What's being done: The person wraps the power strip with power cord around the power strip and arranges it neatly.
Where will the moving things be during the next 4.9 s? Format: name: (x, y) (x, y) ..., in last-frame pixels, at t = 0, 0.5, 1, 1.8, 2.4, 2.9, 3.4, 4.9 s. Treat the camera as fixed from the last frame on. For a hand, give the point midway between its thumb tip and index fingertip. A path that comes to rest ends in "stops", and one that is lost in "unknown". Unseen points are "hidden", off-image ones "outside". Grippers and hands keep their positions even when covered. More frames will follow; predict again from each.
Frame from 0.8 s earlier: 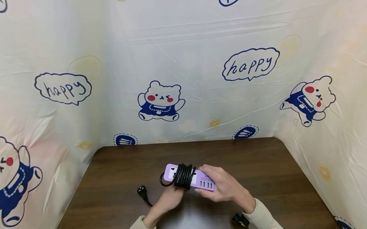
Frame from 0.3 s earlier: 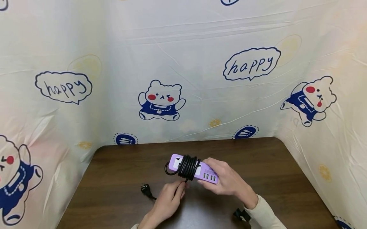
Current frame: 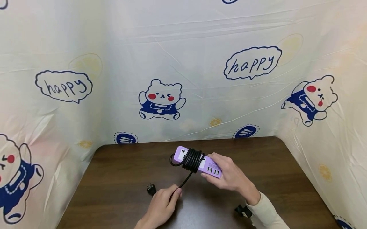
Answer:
purple power strip with black cord: (197, 162) (196, 162) (194, 163) (190, 169) (185, 175) (184, 179) (181, 189) (182, 192)
left hand: (175, 194) (172, 202) (174, 201) (174, 189) (174, 178) (176, 174) (178, 178) (182, 178)
right hand: (198, 168) (197, 168) (195, 170) (192, 175) (187, 181) (187, 185) (185, 194) (185, 197)

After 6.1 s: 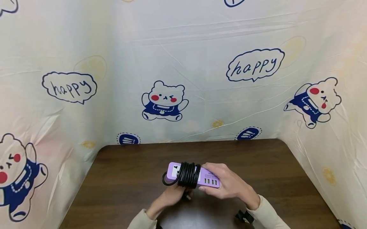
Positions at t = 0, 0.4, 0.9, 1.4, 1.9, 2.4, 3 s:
left hand: (185, 187) (190, 197) (192, 192) (194, 195) (192, 184) (190, 182) (193, 192)

